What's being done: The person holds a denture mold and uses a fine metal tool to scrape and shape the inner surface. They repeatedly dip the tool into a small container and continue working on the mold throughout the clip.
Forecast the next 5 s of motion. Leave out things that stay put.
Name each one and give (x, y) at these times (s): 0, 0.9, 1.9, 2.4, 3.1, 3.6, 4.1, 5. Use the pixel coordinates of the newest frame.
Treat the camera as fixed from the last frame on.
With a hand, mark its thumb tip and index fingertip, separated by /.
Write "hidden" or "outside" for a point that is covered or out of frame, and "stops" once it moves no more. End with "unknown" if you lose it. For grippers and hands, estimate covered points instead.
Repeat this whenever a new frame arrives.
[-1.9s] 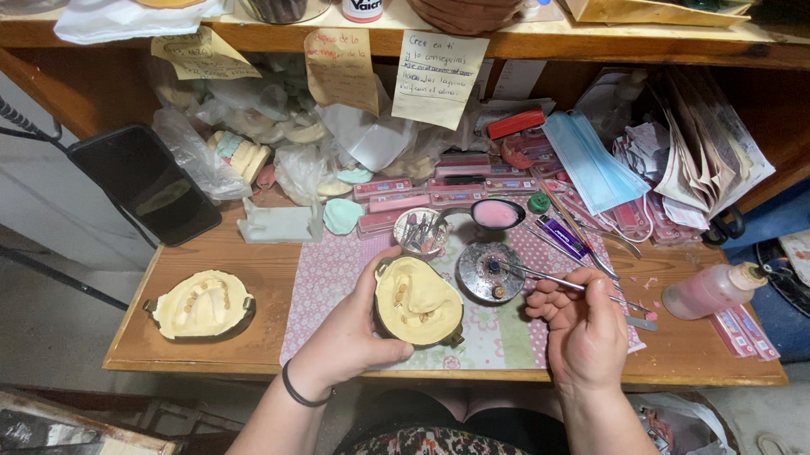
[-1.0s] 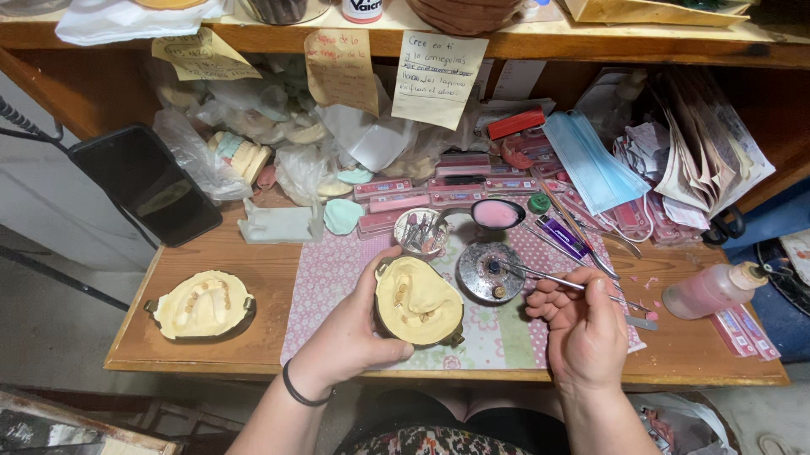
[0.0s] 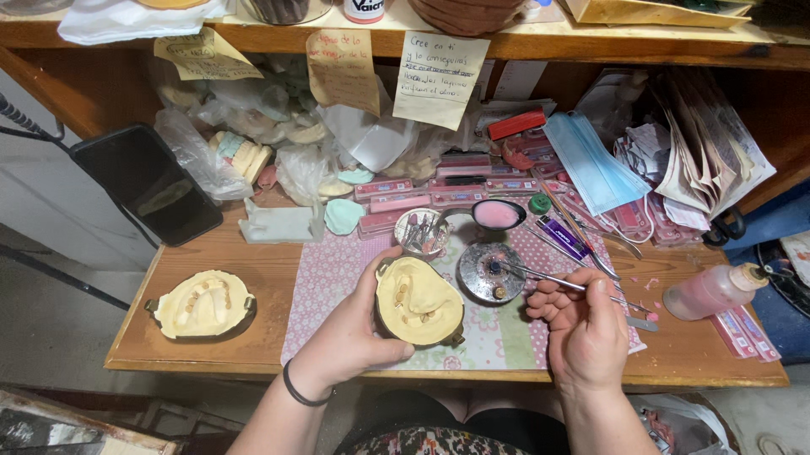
thin metal wax carving tool: (575, 286) (574, 286) (506, 342) (504, 341) (473, 315) (478, 333) (467, 305) (505, 332)
right hand: (599, 281)/(572, 282) (600, 281)/(572, 282) (518, 345)/(503, 341) (510, 340)/(498, 341) (462, 309)/(466, 326) (464, 330)/(451, 336) (461, 297)/(462, 312) (506, 329)/(475, 324)

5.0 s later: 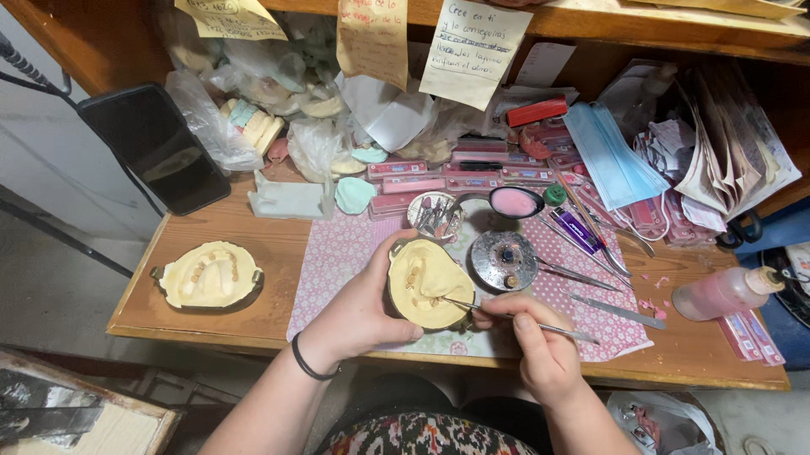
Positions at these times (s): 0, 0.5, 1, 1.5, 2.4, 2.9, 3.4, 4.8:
thin metal wax carving tool: (518, 320) (529, 322) (532, 326) (520, 318) (586, 278) stops
right hand: (519, 316)/(487, 309) (535, 316)/(504, 320) (539, 319)/(509, 325) (523, 312)/(495, 311) (606, 274)/(569, 268) (607, 271)/(577, 272) stops

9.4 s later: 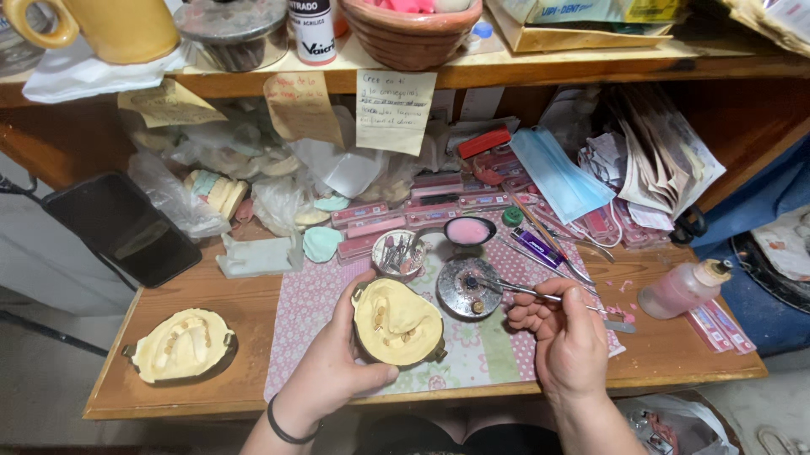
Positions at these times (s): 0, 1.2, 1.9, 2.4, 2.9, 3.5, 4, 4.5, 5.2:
thin metal wax carving tool: (548, 296) (555, 296) (548, 295) (547, 294) (548, 295) (563, 315) (478, 357) (469, 369) (443, 341)
right hand: (571, 287)/(540, 293) (574, 286)/(544, 289) (577, 285)/(543, 289) (575, 284)/(543, 290) (578, 285)/(544, 289) (574, 304)/(539, 301) (493, 359)/(474, 357) (477, 370)/(464, 371) (430, 338)/(439, 349)

